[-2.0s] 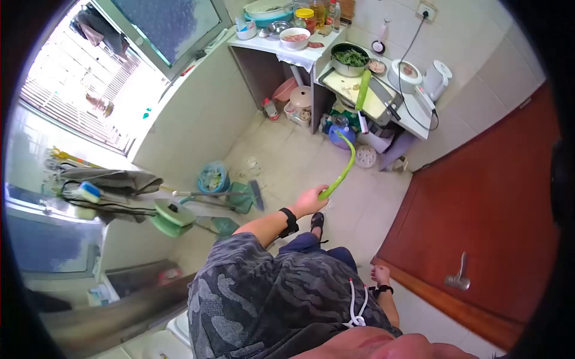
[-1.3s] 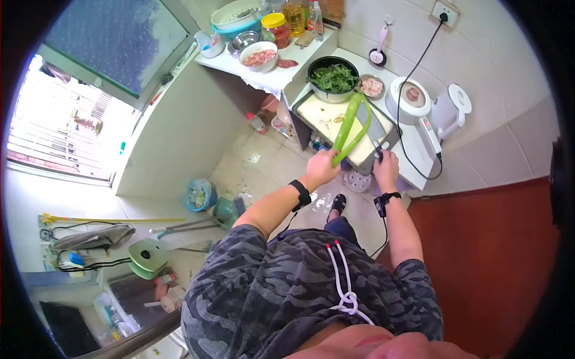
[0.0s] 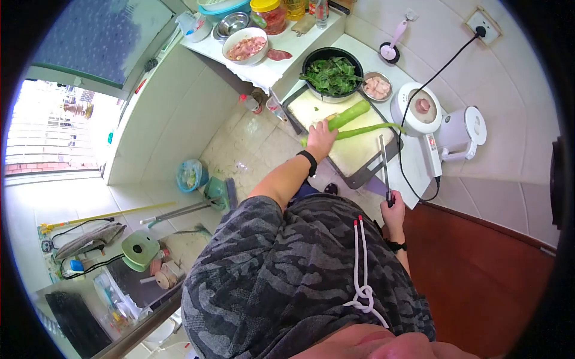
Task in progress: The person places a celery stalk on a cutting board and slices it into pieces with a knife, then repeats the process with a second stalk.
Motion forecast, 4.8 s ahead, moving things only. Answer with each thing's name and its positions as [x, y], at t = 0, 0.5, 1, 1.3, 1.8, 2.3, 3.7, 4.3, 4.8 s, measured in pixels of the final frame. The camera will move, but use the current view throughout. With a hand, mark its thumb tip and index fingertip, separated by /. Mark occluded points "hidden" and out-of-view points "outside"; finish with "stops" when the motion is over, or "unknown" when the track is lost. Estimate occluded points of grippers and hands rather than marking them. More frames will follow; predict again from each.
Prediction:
thin curved green stalk: [358, 132] [351, 137] [344, 128] [338, 141] [337, 147] [325, 147] [337, 140] [350, 142] [350, 141]
steel cleaver knife: [384, 162] [380, 159] [389, 157] [389, 140] [382, 128] [375, 123] [370, 124] [374, 134] [371, 129]
left hand: [328, 140]/[333, 133] [326, 146]/[327, 140] [320, 146]/[320, 136] [321, 164]/[325, 147] [322, 173]/[326, 154] [308, 169]/[315, 152] [314, 151]/[327, 141] [331, 145]/[343, 140] [331, 145]/[343, 140]
right hand: [386, 201]/[390, 195] [385, 197]/[386, 190] [388, 191]/[391, 185] [382, 173]/[387, 161] [365, 171]/[374, 159] [368, 162]/[374, 154] [363, 164]/[368, 157] [365, 180]/[371, 169] [362, 170]/[366, 163]

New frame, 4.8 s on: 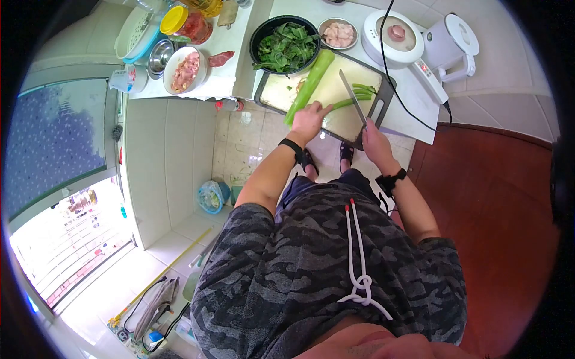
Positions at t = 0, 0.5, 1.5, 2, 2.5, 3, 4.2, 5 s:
thin curved green stalk: [339, 105] [347, 107] [333, 108] [331, 96] [326, 98] [326, 97] [330, 103] [338, 112]
steel cleaver knife: [352, 95] [375, 92] [352, 87] [370, 103] [342, 107] [339, 101] [351, 107] [342, 108]
left hand: [321, 118]/[331, 107] [337, 115]/[342, 108] [322, 117]/[326, 108] [322, 106]/[323, 98] [318, 110]/[319, 100] [317, 108]/[320, 101] [328, 110]/[322, 108] [337, 111]/[336, 119]
right hand: [365, 131]/[366, 121] [381, 132]/[384, 120] [363, 120]/[365, 112] [374, 140]/[376, 131] [360, 143]/[361, 131] [355, 135]/[358, 127] [378, 137]/[379, 130] [369, 134]/[371, 130]

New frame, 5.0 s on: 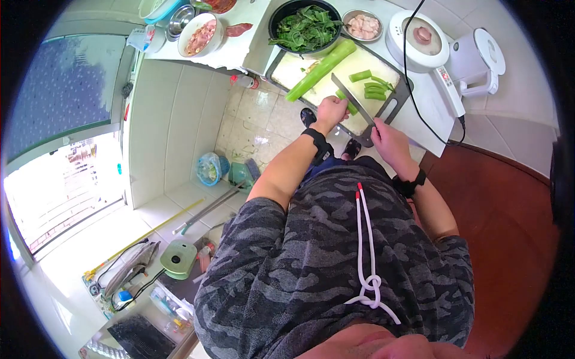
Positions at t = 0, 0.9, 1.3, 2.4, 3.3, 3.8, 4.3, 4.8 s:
steel cleaver knife: [351, 97] [343, 88] [346, 93] [346, 97] [345, 89] [342, 88] [350, 99] [340, 89]
left hand: [346, 101]/[345, 109] [345, 100]/[345, 108] [343, 98]/[342, 111] [342, 100]/[340, 111] [333, 104]/[324, 106] [345, 99]/[342, 105] [343, 100]/[341, 101] [344, 97]/[340, 97]
right hand: [375, 129]/[377, 126] [365, 120]/[367, 117] [367, 125]/[369, 121] [364, 131]/[367, 125] [367, 119]/[369, 112] [365, 118]/[366, 112] [371, 139]/[372, 123] [364, 120]/[365, 114]

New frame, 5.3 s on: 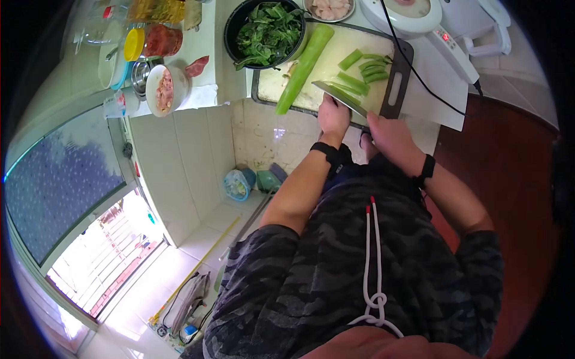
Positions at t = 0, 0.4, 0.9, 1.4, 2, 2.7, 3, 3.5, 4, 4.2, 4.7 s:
left hand: [339, 96]/[334, 95] [337, 95]/[333, 95] [336, 96]/[335, 98] [338, 96]/[334, 95] [337, 95]/[334, 96] [338, 97]/[338, 104] stops
right hand: [377, 129]/[376, 122] [372, 126]/[372, 118] [367, 118]/[369, 113] [371, 129]/[371, 120] [372, 129]/[376, 124] [370, 127]/[372, 123] [369, 128]/[370, 124] [371, 130]/[372, 127] [370, 129]/[372, 126] [363, 118]/[366, 114] [371, 130]/[374, 126]

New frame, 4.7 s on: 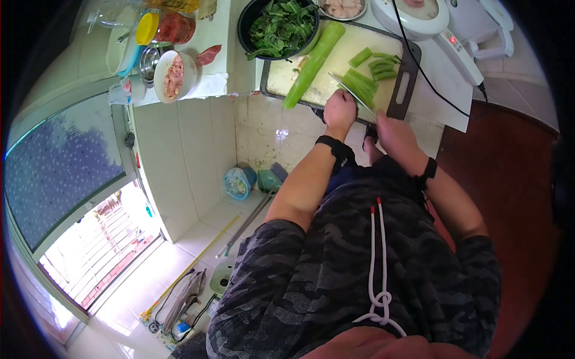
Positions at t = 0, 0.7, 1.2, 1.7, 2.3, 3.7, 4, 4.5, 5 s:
steel cleaver knife: [351, 92] [347, 92] [343, 86] [347, 89] [349, 86] [379, 85] [365, 105] [363, 81] [358, 84]
left hand: [346, 94]/[348, 101] [344, 95]/[345, 102] [345, 94]/[346, 100] [344, 92]/[343, 98] [344, 91]/[342, 95] [337, 68]/[332, 68] [315, 75]/[312, 75] [340, 85]/[342, 89] [342, 89]/[338, 96]
right hand: [380, 126]/[382, 122] [377, 127]/[375, 115] [371, 122]/[375, 116] [373, 123]/[378, 120] [374, 119]/[379, 115] [397, 125]/[401, 121] [392, 138]/[395, 132] [389, 114]/[393, 111] [378, 119]/[384, 117]

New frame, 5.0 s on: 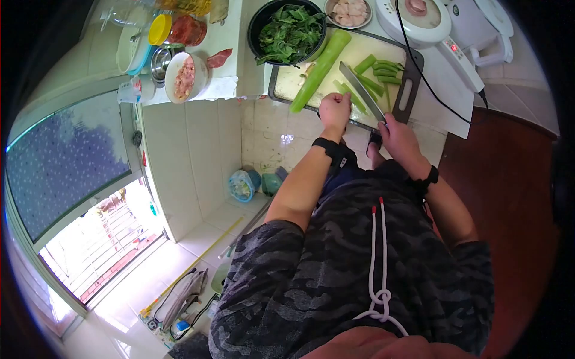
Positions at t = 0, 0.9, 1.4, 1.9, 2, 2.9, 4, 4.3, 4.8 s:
steel cleaver knife: [362, 91] [357, 88] [351, 93] [352, 95] [352, 95] [378, 107] [362, 93] stops
left hand: [347, 95]/[344, 102] [346, 94]/[344, 98] [342, 94]/[342, 100] [345, 97]/[346, 104] [345, 96]/[344, 100] [373, 81]/[371, 83] [354, 94]/[350, 102] stops

